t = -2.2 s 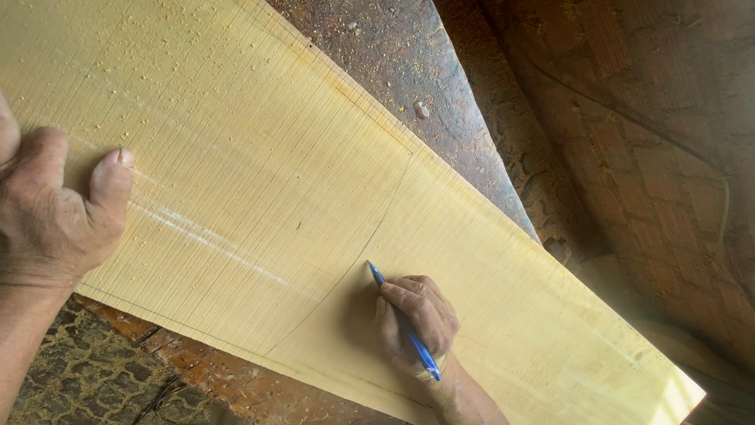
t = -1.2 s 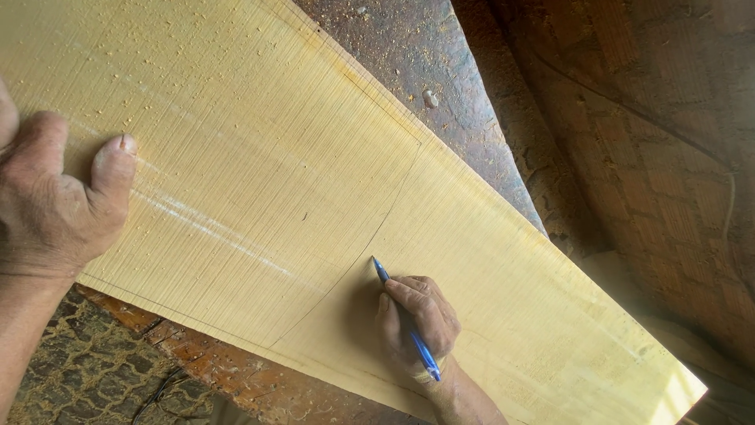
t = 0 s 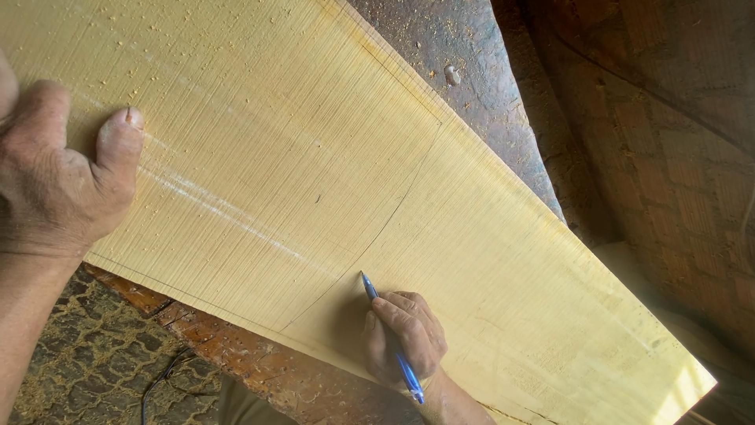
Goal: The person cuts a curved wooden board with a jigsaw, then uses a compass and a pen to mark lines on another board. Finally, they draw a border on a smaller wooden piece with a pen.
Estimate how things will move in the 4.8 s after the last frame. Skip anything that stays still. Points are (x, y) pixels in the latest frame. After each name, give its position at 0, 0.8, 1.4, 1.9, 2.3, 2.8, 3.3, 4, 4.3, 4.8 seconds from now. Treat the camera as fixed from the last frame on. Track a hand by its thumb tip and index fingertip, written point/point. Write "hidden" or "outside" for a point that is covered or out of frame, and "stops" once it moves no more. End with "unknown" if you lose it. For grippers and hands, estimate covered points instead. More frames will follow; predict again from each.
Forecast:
blue ballpoint pen: (393, 338) (373, 357) (367, 369) (359, 371) (348, 384) (340, 390) (339, 386) (328, 395) (324, 397) (319, 401)
left hand: (116, 131)/(81, 141) (111, 133)/(79, 137) (120, 131)/(76, 144) (125, 133)/(80, 139) (123, 139)/(65, 152) (110, 141)/(63, 151) (108, 134)/(68, 146) (108, 136)/(69, 139) (104, 135)/(71, 121) (112, 129)/(84, 105)
right hand: (375, 305)/(381, 303) (357, 324)/(360, 322) (349, 335)/(350, 332) (339, 343)/(340, 341) (335, 353)/(335, 351) (328, 355)/(328, 351) (325, 355)/(327, 349) (316, 360)/(317, 357) (312, 364)/(312, 359) (305, 370)/(306, 368)

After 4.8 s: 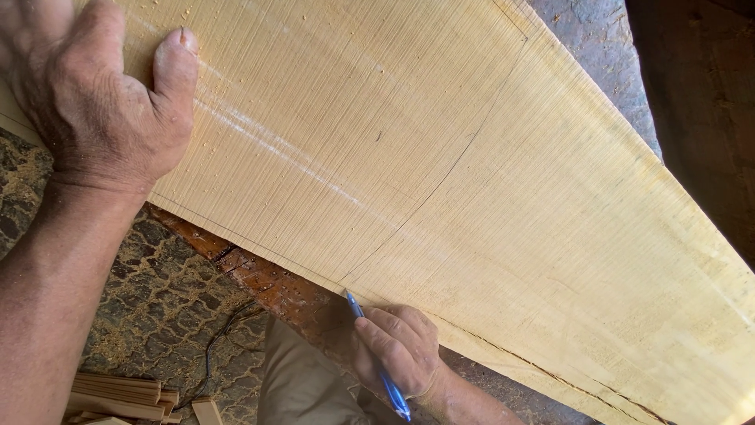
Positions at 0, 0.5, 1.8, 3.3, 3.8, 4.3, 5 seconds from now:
blue ballpoint pen: (377, 355) (379, 357) (504, 275) (483, 270) (475, 281) (474, 287) (464, 290)
left hand: (164, 70)/(137, 45) (162, 71)/(122, 22) (180, 56)/(129, 69) (182, 76)/(157, 83) (179, 79)/(155, 89) (177, 69)/(145, 89) (179, 72)/(153, 90)
right hand: (362, 325)/(364, 321) (361, 326)/(365, 321) (477, 248)/(484, 240) (461, 238)/(469, 235) (455, 248)/(459, 244) (454, 261)/(458, 255) (446, 260)/(451, 257)

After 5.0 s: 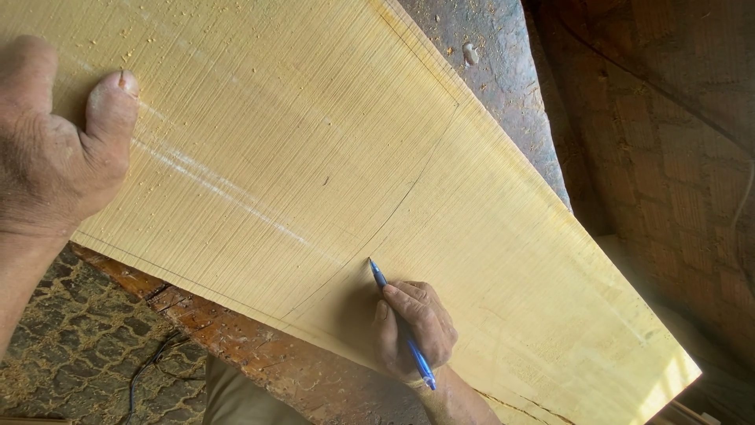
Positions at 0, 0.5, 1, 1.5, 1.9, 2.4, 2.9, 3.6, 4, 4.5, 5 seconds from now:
blue ballpoint pen: (402, 325) (395, 333) (391, 336) (381, 345) (374, 351) (370, 354) (368, 356) (359, 364) (356, 367) (342, 379) (560, 264)
left hand: (113, 97)/(80, 114) (111, 94)/(76, 112) (109, 99)/(78, 112) (104, 100)/(64, 112) (110, 98)/(65, 102) (100, 98)/(74, 108) (104, 95)/(74, 104) (103, 104)/(61, 116) (106, 108)/(59, 111) (109, 102)/(65, 98) (114, 91)/(77, 98)
right hand: (387, 295)/(391, 293) (379, 301)/(381, 300) (376, 307)/(375, 305) (366, 320)/(368, 317) (360, 318)/(364, 316) (355, 321)/(358, 321) (352, 323)/(353, 323) (346, 333)/(346, 332) (344, 337)/(342, 332) (325, 348)/(325, 343) (533, 251)/(536, 240)

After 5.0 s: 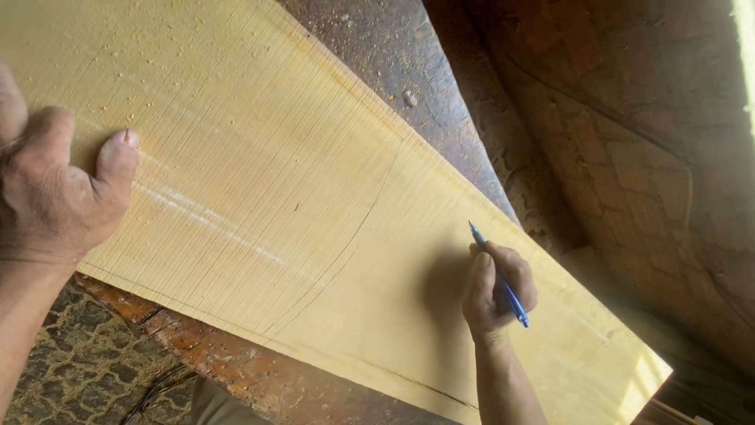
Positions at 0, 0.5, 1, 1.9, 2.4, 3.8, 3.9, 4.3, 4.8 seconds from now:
blue ballpoint pen: (498, 274) (429, 267) (456, 195) (451, 191) (452, 195) (450, 205) (450, 205) (452, 209) (443, 214)
left hand: (112, 152)/(80, 158) (122, 164)/(92, 183) (128, 183)/(107, 172) (120, 210)/(110, 199) (114, 214)/(105, 235) (120, 213)/(111, 217) (122, 213)/(111, 215) (122, 217)/(111, 221) (121, 214)/(109, 227)
right hand: (476, 264)/(476, 255) (412, 247)/(414, 237) (437, 173)/(439, 167) (430, 171)/(438, 161) (431, 173)/(437, 166) (431, 182)/(436, 174) (432, 183)/(436, 176) (433, 188)/(437, 184) (424, 193)/(431, 184)

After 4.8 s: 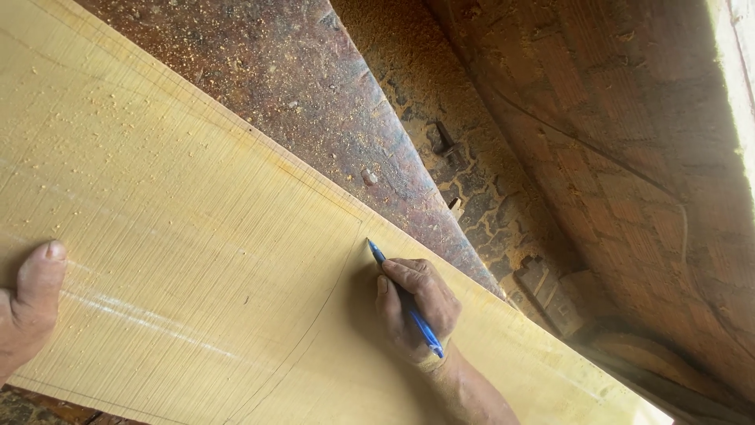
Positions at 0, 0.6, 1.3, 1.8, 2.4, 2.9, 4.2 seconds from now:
blue ballpoint pen: (405, 297) (405, 304) (404, 312) (402, 321) (395, 323) (392, 331) (386, 353)
left hand: (77, 281)/(67, 292) (71, 279)/(65, 261) (72, 277)/(66, 277) (75, 275)/(69, 274) (77, 274)/(61, 300) (79, 273)/(69, 263) (63, 251)/(41, 249)
right hand: (385, 272)/(391, 266) (387, 274)/(389, 273) (385, 283)/(386, 280) (380, 296)/(381, 292) (375, 296)/(381, 290) (375, 301)/(378, 298) (366, 324)/(368, 321)

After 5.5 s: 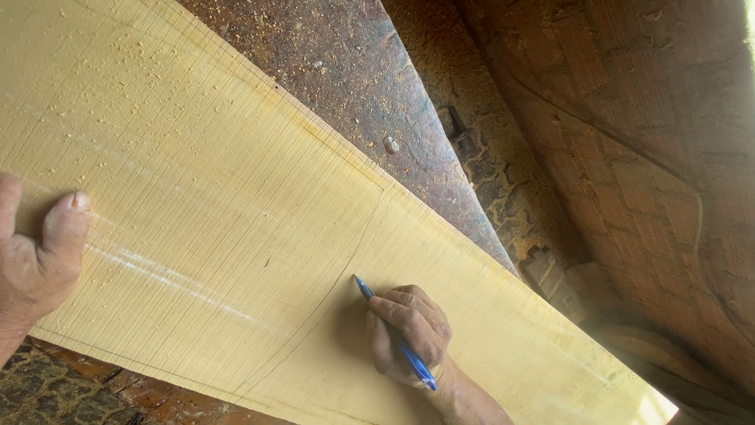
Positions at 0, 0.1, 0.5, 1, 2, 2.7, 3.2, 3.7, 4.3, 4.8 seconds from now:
blue ballpoint pen: (395, 333) (396, 337) (390, 343) (388, 350) (519, 280) (451, 233) (448, 234) (447, 233) (449, 241) (449, 248)
left hand: (82, 216)/(59, 217) (81, 216)/(58, 220) (82, 214)/(59, 219) (83, 216)/(60, 216) (84, 204)/(59, 218) (102, 218)/(92, 208) (102, 224)/(94, 190) (97, 224)/(113, 228) (102, 225)/(113, 220) (100, 223)/(110, 221)
right hand: (378, 304)/(380, 301) (377, 308)/(376, 306) (372, 313)/(373, 311) (370, 318)/(368, 318) (511, 255)/(515, 248) (433, 217)/(432, 213) (427, 214)/(428, 208) (424, 212)/(428, 206) (425, 219)/(428, 215) (425, 226)/(426, 221)

